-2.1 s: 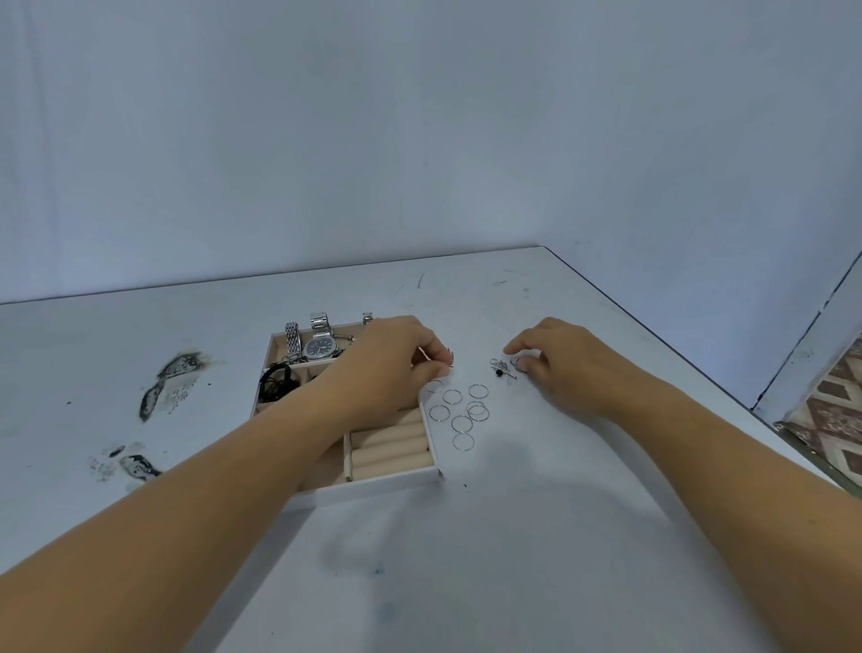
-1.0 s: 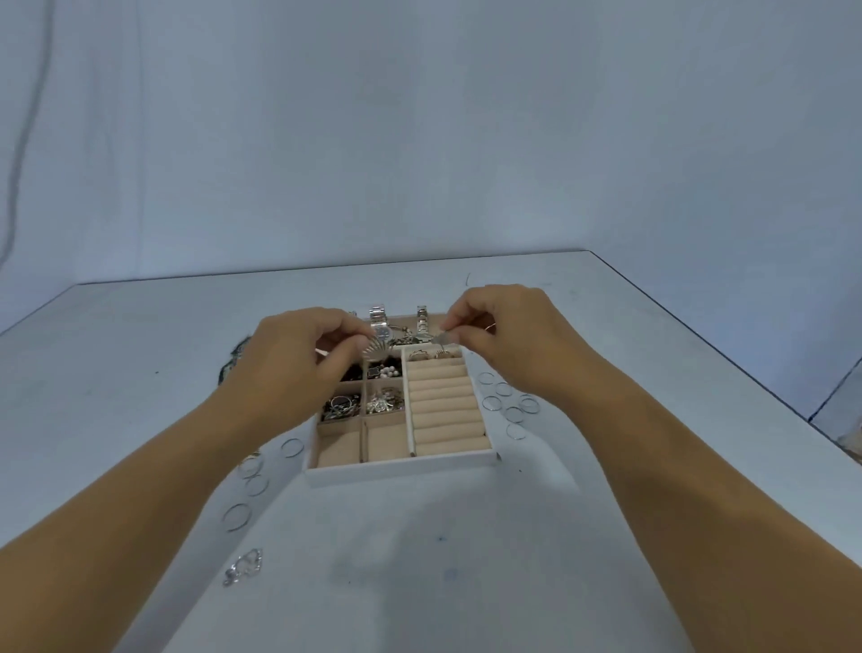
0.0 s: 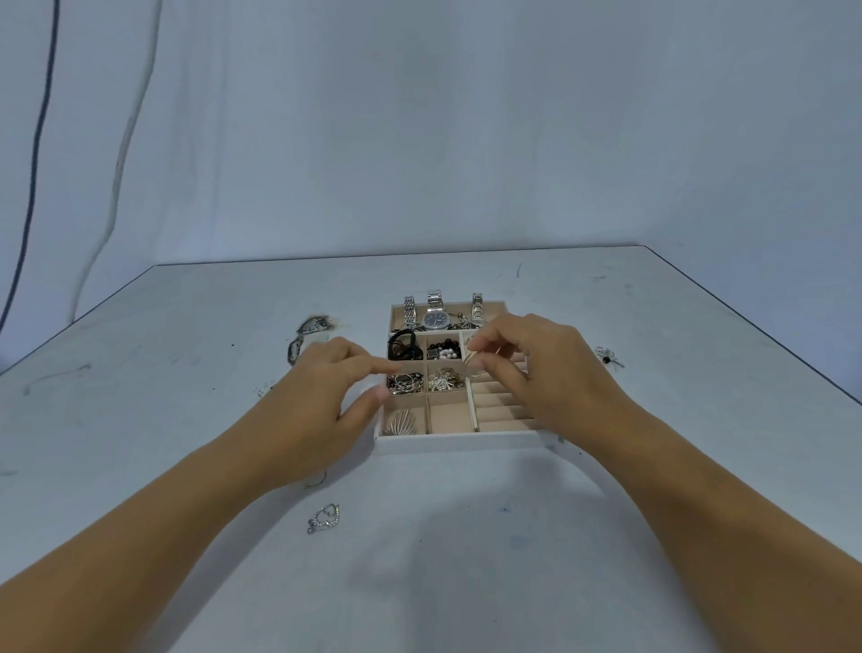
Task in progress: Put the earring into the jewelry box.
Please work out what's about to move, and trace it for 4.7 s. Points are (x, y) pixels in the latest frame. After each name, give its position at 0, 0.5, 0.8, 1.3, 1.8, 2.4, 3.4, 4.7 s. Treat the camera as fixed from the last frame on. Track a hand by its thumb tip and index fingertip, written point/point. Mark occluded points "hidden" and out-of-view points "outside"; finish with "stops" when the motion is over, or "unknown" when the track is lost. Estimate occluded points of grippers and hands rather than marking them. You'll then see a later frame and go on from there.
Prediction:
silver shell earring: (473, 361) (407, 408) (406, 426) stops
earring with black bead: (607, 357) (607, 357) (607, 357) (607, 357) (607, 357) (606, 356) (591, 342) (404, 369)
left hand: (388, 387)/(407, 367) (365, 446)/(376, 401) (364, 446)/(375, 400) (364, 416)/(378, 380) (539, 397)/(517, 356) (540, 400)/(523, 356) (540, 402)/(520, 357) (329, 524)/(342, 477)
right hand: (477, 355)/(470, 347) (408, 385)/(400, 386) (397, 397)/(393, 402) (488, 364)/(470, 348) (620, 395)/(617, 361) (619, 338)/(610, 347) (606, 302)/(602, 315) (405, 351)/(387, 346)

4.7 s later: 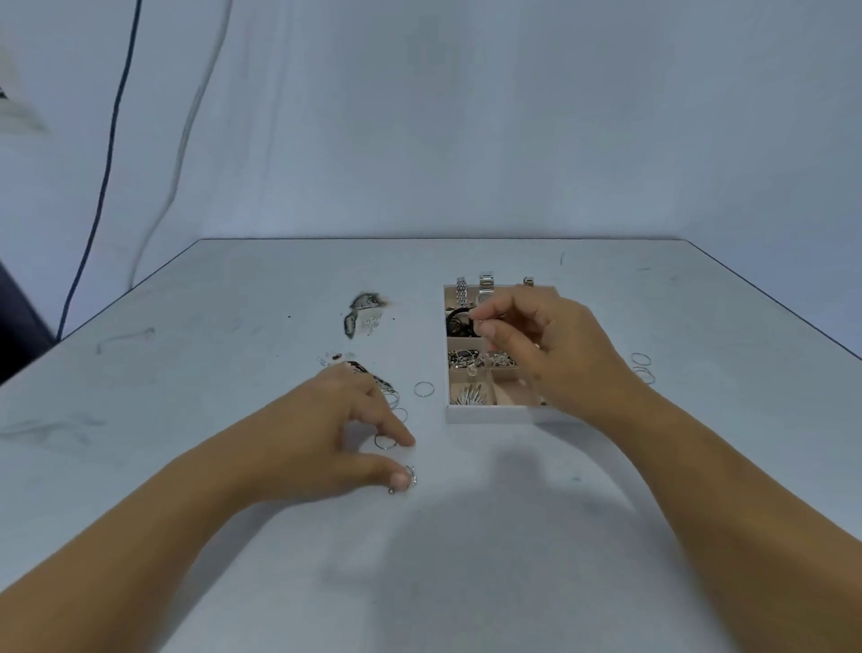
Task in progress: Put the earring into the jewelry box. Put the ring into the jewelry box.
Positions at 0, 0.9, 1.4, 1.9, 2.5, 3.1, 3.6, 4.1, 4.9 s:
earring with black bead: (485, 339) (523, 323) (545, 318) (534, 321) (509, 344) (502, 394) (514, 397) stops
silver heart earring: (404, 479) (469, 355) (516, 372) (509, 394) stops
thin silver ring: (597, 348) (597, 348) (597, 348) (597, 348) (597, 348) (597, 348) (597, 348) (595, 346) (563, 323)
left hand: (416, 480)/(420, 440) (468, 347)/(481, 345) (515, 367)/(527, 366) (516, 382)/(515, 362) (507, 441)/(483, 342) (509, 438)/(485, 346) (550, 438)/(530, 337) (597, 404)/(558, 334) (572, 361)/(550, 319)
right hand: (484, 323)/(470, 316) (523, 309)/(512, 304) (548, 301)/(535, 293) (537, 309)/(524, 301) (509, 333)/(502, 326) (491, 383)/(503, 410) (646, 350)/(636, 344) (591, 345)/(593, 335) (562, 322)/(566, 318)

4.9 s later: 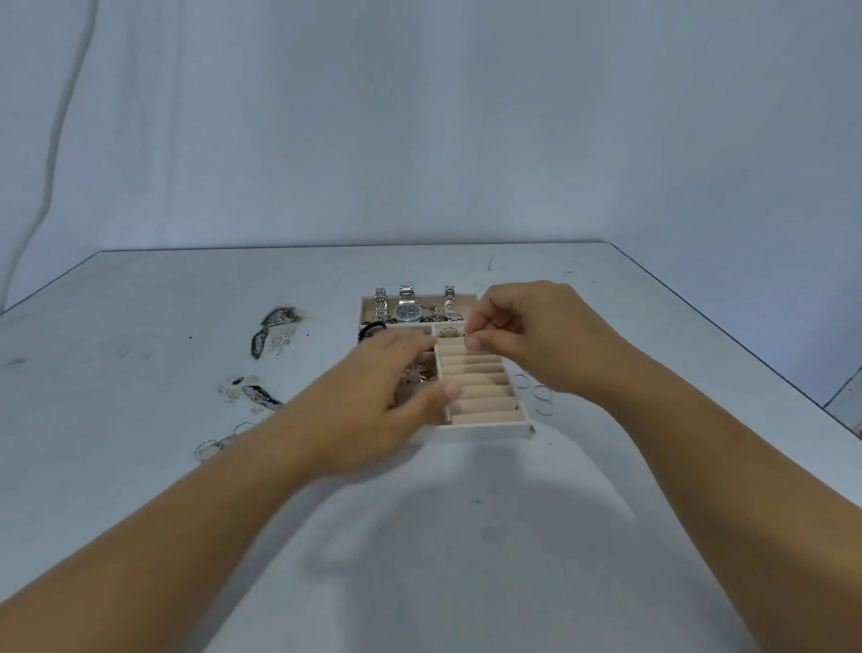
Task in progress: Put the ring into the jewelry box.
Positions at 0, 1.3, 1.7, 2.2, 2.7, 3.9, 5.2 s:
thin silver ring: (467, 338) (457, 369) (475, 349) (509, 335) (502, 339) (474, 341) hidden
thin silver ring: (521, 381) hidden hidden hidden hidden (522, 373) (468, 355)
thin silver ring: hidden (341, 407) (362, 343) (461, 330) (450, 342) stops
left hand: (465, 381)/(454, 334) (343, 414)/(342, 404) (364, 343)/(368, 341) (459, 325)/(462, 327) (446, 349)/(447, 326) (421, 394)/(417, 339) (300, 401)/(297, 394)
right hand: (466, 337)/(469, 333) (460, 368)/(459, 368) (480, 348)/(474, 347) (507, 329)/(505, 328) (500, 333)/(500, 331) (514, 371)/(517, 362) (470, 352)/(465, 352)

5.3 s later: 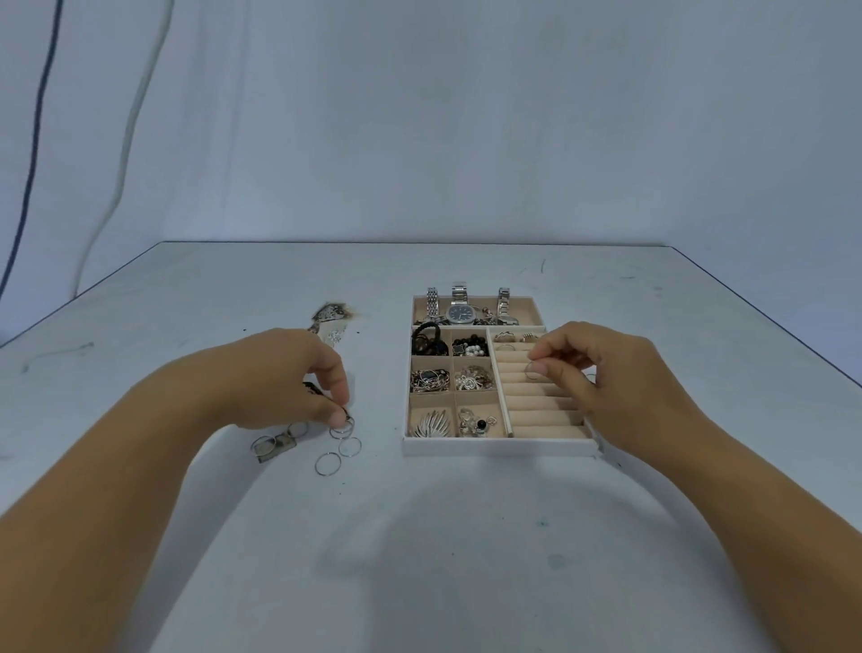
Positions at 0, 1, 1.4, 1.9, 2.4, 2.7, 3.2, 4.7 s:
thin silver ring: (532, 365) (575, 347) (578, 347) (562, 350) (538, 356) (539, 357) (545, 358) (545, 358)
thin silver ring: hidden hidden hidden hidden hidden hidden (597, 379) (509, 385)
thin silver ring: (342, 421) (505, 362) (521, 356) stops
thin silver ring: (339, 431) hidden hidden hidden hidden hidden hidden (357, 423)
left hand: (352, 417)/(347, 402) (508, 355)/(506, 353) (524, 347)/(524, 346) (484, 371)/(486, 339) (475, 409)/(478, 357) (476, 410)/(478, 357) (477, 410)/(477, 357) (371, 432)/(375, 412)
right hand: (536, 360)/(531, 360) (574, 337)/(570, 338) (575, 336)/(571, 337) (555, 341)/(551, 343) (531, 351)/(527, 347) (531, 352)/(527, 351) (584, 381)/(593, 374) (510, 383)/(505, 380)

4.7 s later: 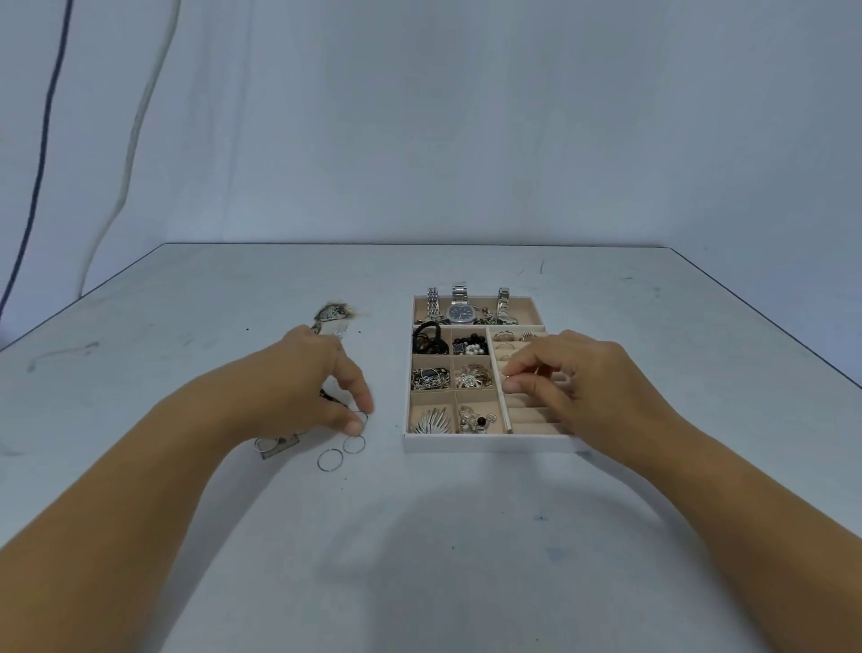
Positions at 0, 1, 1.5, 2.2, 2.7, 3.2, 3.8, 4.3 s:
thin silver ring: (508, 381) (563, 350) (564, 352) (540, 365) (548, 368) stops
thin silver ring: (609, 404) (609, 404) (609, 404) (609, 404) (609, 404) (606, 399) (597, 398) (520, 383)
thin silver ring: (358, 420) (519, 351) (520, 357) (516, 367) stops
left hand: (372, 429)/(376, 409) (519, 345)/(521, 343) (526, 353)/(530, 338) (495, 409)/(491, 358) (495, 409)/(491, 359) (496, 408)/(493, 358) (497, 411)/(495, 357) (390, 375)/(399, 354)
right hand: (509, 380)/(504, 377) (561, 345)/(559, 344) (560, 348)/(557, 347) (536, 360)/(530, 359) (598, 380)/(592, 374) (591, 410)/(596, 390) (584, 403)/(608, 394) (518, 385)/(518, 379)

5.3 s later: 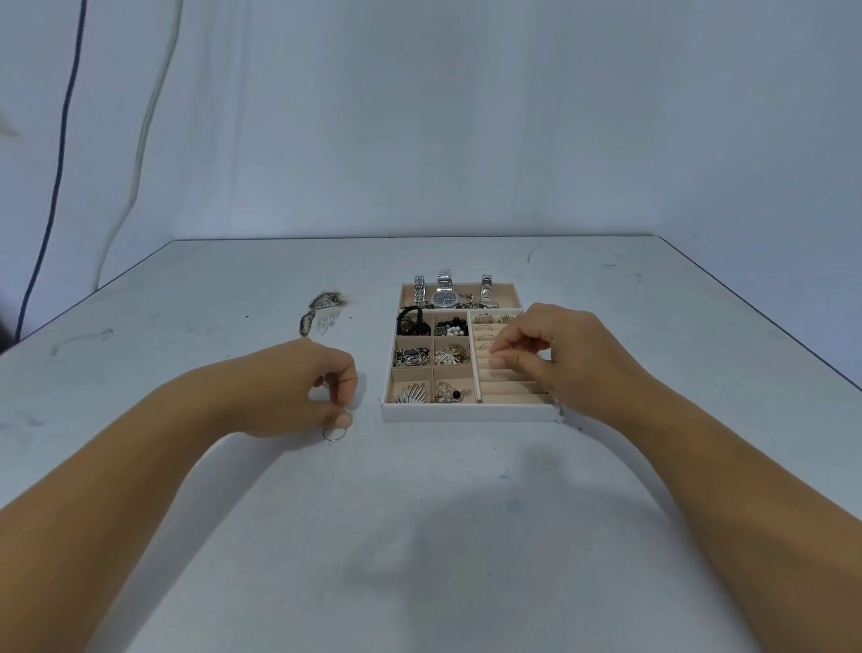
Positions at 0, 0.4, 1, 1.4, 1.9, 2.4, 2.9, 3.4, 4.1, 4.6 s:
thin silver ring: (493, 358) (505, 348) (537, 333) (534, 339) (514, 349) (514, 353) (518, 356) (518, 356) hidden hidden
thin silver ring: (568, 389) (568, 389) (568, 389) (568, 389) (568, 389) (568, 389) (568, 389) (560, 387) (507, 344) (494, 354)
thin silver ring: (346, 409) (401, 352) (501, 348) (501, 353) (489, 354) stops
thin silver ring: (334, 431) (334, 431) (334, 431) (334, 431) (334, 431) (334, 431) (334, 431) (334, 431) (334, 431) (350, 404)
left hand: (353, 413)/(343, 407) (403, 350)/(404, 352) (502, 347)/(505, 345) (499, 348)/(504, 348) (446, 373)/(456, 336) (440, 382)/(452, 342) (439, 381)/(451, 343) (440, 384)/(454, 342) (368, 356)/(367, 351) (368, 416)/(359, 391)
right hand: (493, 358)/(491, 352) (507, 349)/(505, 345) (537, 329)/(534, 329) (533, 331)/(528, 332) (516, 344)/(513, 341) (520, 348)/(511, 351) (548, 397)/(545, 382) (547, 394)/(560, 379) (510, 344)/(505, 344) (502, 352)/(498, 353)

